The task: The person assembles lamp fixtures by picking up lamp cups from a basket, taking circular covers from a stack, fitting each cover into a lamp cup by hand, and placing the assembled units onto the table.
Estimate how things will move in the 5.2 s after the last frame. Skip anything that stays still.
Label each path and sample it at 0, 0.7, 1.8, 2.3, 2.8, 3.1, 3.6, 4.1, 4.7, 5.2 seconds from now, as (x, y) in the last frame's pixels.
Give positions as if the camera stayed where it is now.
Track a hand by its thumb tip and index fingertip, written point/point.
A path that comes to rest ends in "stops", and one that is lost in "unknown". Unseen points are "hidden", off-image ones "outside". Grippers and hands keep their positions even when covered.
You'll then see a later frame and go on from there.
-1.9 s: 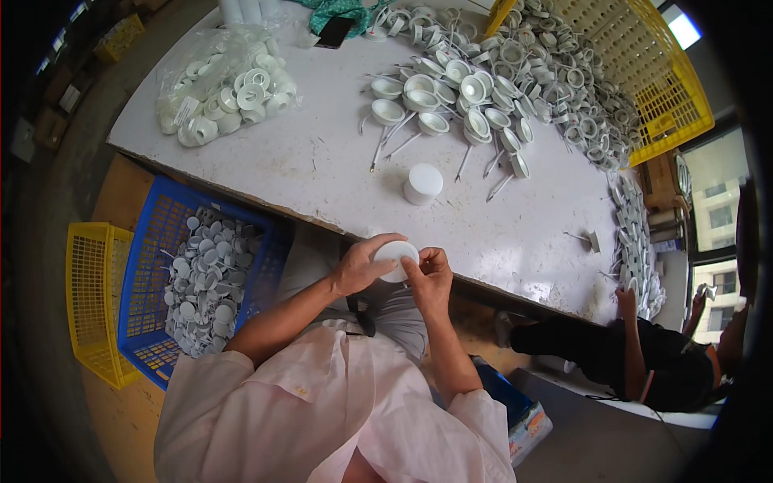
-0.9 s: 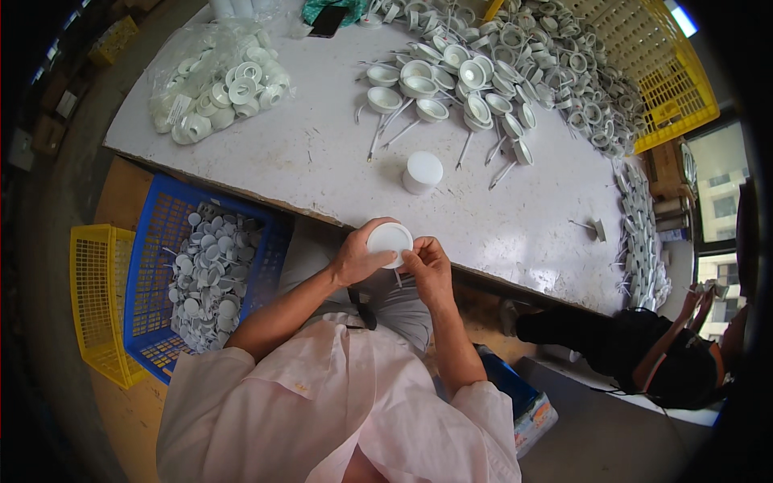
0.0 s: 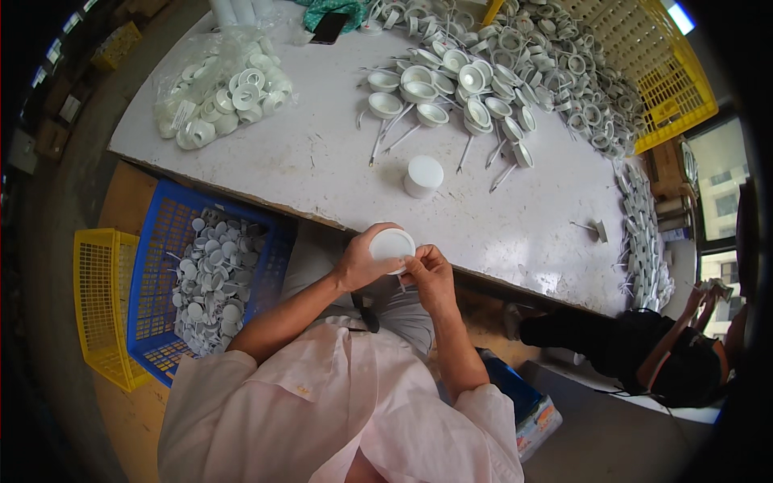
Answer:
white lamp cup with wire: (391, 250) (392, 252) (180, 302) hidden hidden hidden hidden hidden hidden hidden
round white cover: (391, 249) (392, 251) (180, 301) hidden hidden hidden hidden hidden hidden hidden
white lamp cup with wire: (600, 231) (600, 231) (576, 203) (483, 203) (349, 233) (338, 237) (338, 246) (346, 247) (355, 248) (365, 237)
round white cover: hidden hidden hidden hidden (424, 171) (424, 171) (430, 171) (439, 181) (444, 201) (405, 236)
left hand: (400, 260)/(398, 230) (398, 269)/(399, 236) (181, 301)/(178, 300) (314, 266)/(313, 239) (383, 253)/(363, 201) (373, 254)/(354, 202) (377, 262)/(359, 210) unknown
right hand: (407, 257)/(412, 259) (421, 256)/(421, 261) (566, 230)/(568, 236) (469, 252)/(471, 256) (396, 264)/(403, 261) (453, 182)/(458, 195) (445, 174)/(448, 190) (457, 182)/(452, 187) (452, 207)/(454, 206) (418, 238)/(412, 235)

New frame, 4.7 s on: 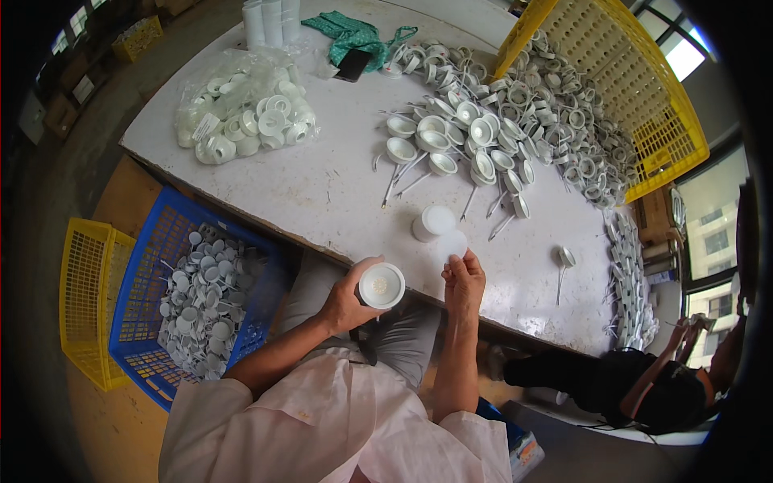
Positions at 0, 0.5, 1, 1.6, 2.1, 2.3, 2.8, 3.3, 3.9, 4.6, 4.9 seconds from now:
white lamp cup with wire: (380, 285) (389, 276) (393, 283) (395, 285) (398, 286) (397, 284) (217, 273) hidden hidden hidden hidden
round white cover: (452, 248) (413, 277) (393, 281) (393, 285) (393, 287) (382, 284) (212, 273) hidden hidden hidden hidden
white lamp cup with wire: (565, 256) (565, 256) (565, 256) (565, 256) (565, 256) (565, 256) (563, 255) (542, 269) (386, 275) (374, 283) (374, 283)
round white cover: hidden hidden hidden hidden hidden hidden hidden hidden (439, 220) (440, 221) (456, 235)
left hand: (388, 306)/(378, 259) (393, 300)/(385, 252) (391, 299)/(389, 260) (392, 275)/(392, 265) (392, 280)/(392, 268) (378, 289)/(377, 266) (210, 277)/(205, 268) (248, 289)/(246, 284) (401, 301)/(390, 260) (389, 307)/(377, 265) (389, 308)/(378, 267)
right hand: (456, 253)/(457, 252) (423, 279)/(417, 276) (402, 282)/(407, 277) (402, 283)/(410, 286) (402, 283)/(409, 290) (401, 281)/(407, 287) (557, 285)/(563, 286) (530, 296)/(529, 297) (408, 312)/(411, 306) (453, 226)/(451, 239) (467, 240)/(459, 251)

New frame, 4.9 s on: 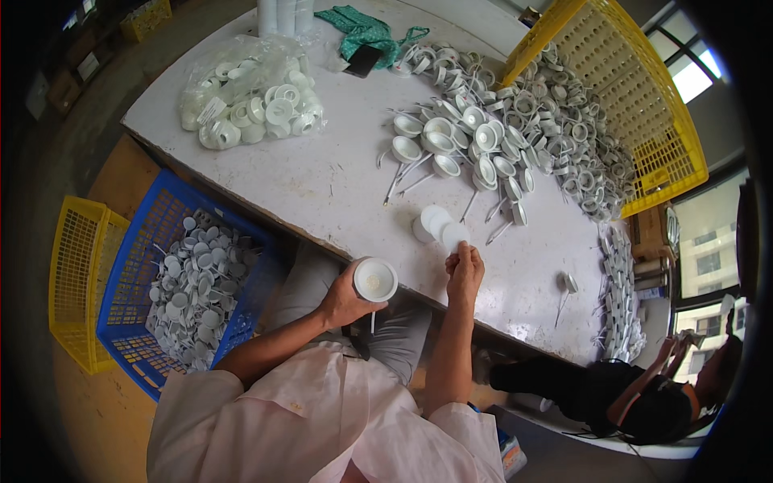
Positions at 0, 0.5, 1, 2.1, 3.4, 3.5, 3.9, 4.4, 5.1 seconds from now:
white lamp cup with wire: (374, 279) (387, 273) (391, 274) (396, 280) (300, 262) (252, 258) (171, 270) hidden hidden
round white cover: (454, 237) (442, 257) (390, 272) (391, 280) (285, 261) (243, 257) (170, 269) hidden hidden
white lamp cup with wire: (569, 283) (569, 283) (569, 283) (569, 283) (569, 283) (569, 283) (564, 278) (515, 265) (405, 282)
white lamp cup with wire: hidden hidden hidden (580, 281) (580, 281) (580, 281) (580, 281) (536, 259) (533, 257)
left hand: (384, 305)/(375, 263) (391, 297)/(383, 252) (394, 290)/(394, 259) (388, 281)/(394, 260) (287, 264)/(283, 244) (242, 252)/(240, 242) (163, 273)/(160, 271) (164, 279)/(161, 277) (412, 311)/(406, 261)
right hand: (464, 242)/(455, 252) (444, 271)/(437, 272) (405, 298)/(398, 279) (409, 301)/(414, 287) (509, 281)/(513, 280) (546, 291)/(555, 290) (554, 299)/(555, 301) (514, 296)/(519, 291) (403, 317)/(399, 311)

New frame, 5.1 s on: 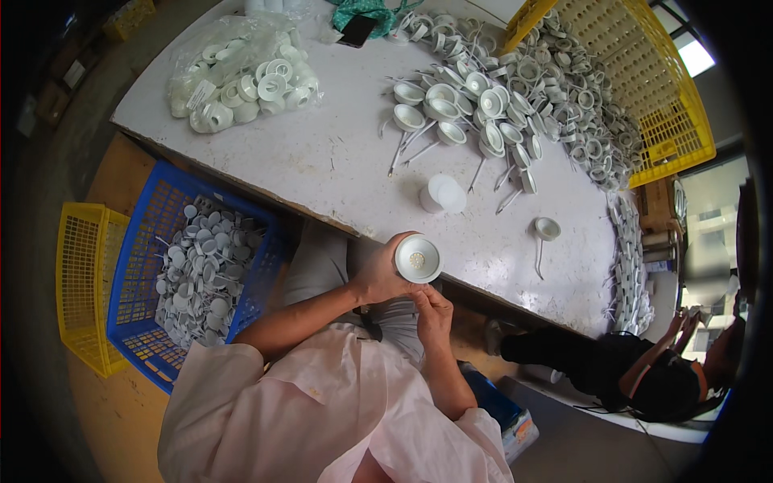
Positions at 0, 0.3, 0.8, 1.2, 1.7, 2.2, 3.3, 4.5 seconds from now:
white lamp cup with wire: (417, 258) (389, 250) (390, 252) (387, 244) (394, 249) (391, 253) (387, 253) (216, 253)
round white cover: (451, 197) (451, 197) (457, 207) (434, 243) (400, 249) (392, 251) (386, 253) (215, 252)
left hand: (423, 287)/(416, 235) (399, 276)/(389, 227) (398, 275)/(389, 227) (396, 268)/(387, 220) (388, 271)/(391, 225) (392, 249)/(391, 229) (390, 252)/(387, 231) (214, 256)/(205, 243)
right hand: (414, 293)/(410, 287) (459, 219)/(459, 229) (467, 209)/(461, 219) (445, 245)/(439, 246) (411, 254)/(413, 253) (398, 257)/(410, 251) (396, 253)/(399, 259) (541, 252)/(546, 253)

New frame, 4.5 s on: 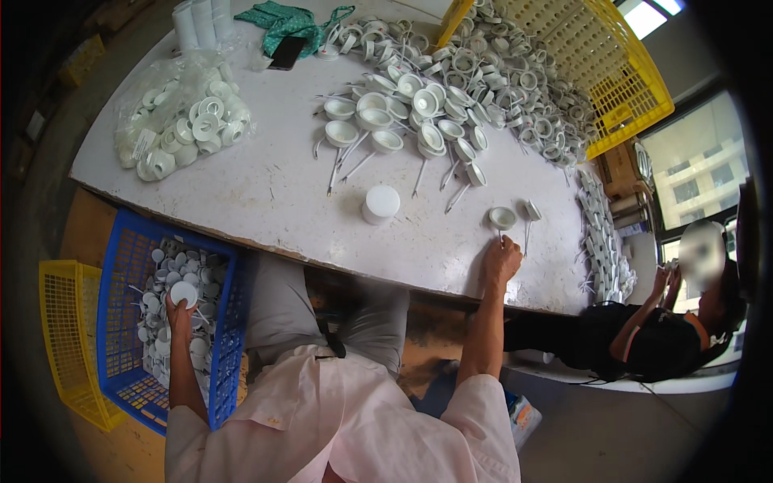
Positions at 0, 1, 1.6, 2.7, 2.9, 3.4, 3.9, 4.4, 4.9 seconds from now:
white lamp cup with wire: (501, 217) (317, 258) (320, 269) (333, 264) (332, 262) (338, 267) (190, 285) (174, 308) hidden
round white cover: (383, 200) (383, 200) (398, 212) (336, 262) (333, 260) (339, 265) (190, 283) (173, 307) hidden
white lamp cup with wire: (531, 210) (531, 210) (531, 210) (531, 210) (531, 210) (531, 210) (533, 210) (520, 213) (400, 261)
left hand: (183, 298)/(173, 286) (340, 279)/(315, 235) (341, 288)/(320, 246) (338, 266)/(334, 240) (335, 261)/(333, 240) (336, 263)/(337, 244) (189, 285)/(182, 276) (173, 315)/(169, 310) (382, 301)/(371, 272)
right hand: (501, 241)/(506, 241) (381, 241)/(392, 238) (409, 214)/(408, 227) (354, 285)/(345, 265) (351, 284)/(342, 265) (355, 289)/(344, 273) (521, 237)/(529, 239) (509, 248)/(513, 250) (407, 314)/(405, 312)

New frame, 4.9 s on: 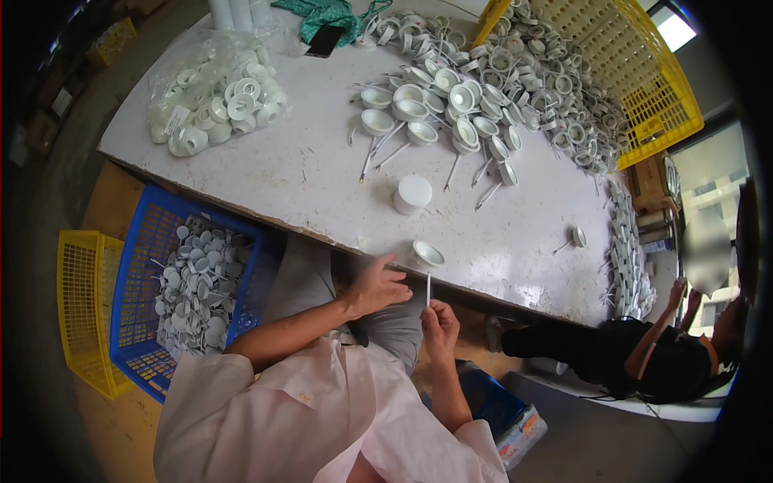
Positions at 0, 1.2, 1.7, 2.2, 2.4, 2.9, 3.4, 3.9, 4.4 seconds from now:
white lamp cup with wire: (428, 254) (359, 266) (375, 256) (374, 260) (373, 260) (379, 261) (221, 253) (202, 286) (200, 290)
round white cover: (414, 190) (431, 208) (425, 254) (376, 256) (375, 255) (376, 258) (218, 253) (200, 285) (200, 289)
white lamp cup with wire: hidden hidden hidden hidden hidden hidden (588, 260) (565, 240) (569, 249)
left hand: (405, 293)/(397, 263) (378, 288)/(365, 245) (387, 278)/(377, 232) (381, 258)/(379, 235) (376, 255)/(377, 236) (370, 256)/(373, 237) (221, 261)/(209, 246) (203, 286)/(195, 279) (200, 297)/(189, 289)
right hand: (428, 308)/(427, 306) (446, 212)/(441, 220) (424, 258)/(428, 250) (392, 282)/(383, 266) (389, 283)/(380, 266) (389, 285)/(380, 270) (548, 246)/(563, 242) (542, 253)/(546, 249) (542, 250)/(551, 239)

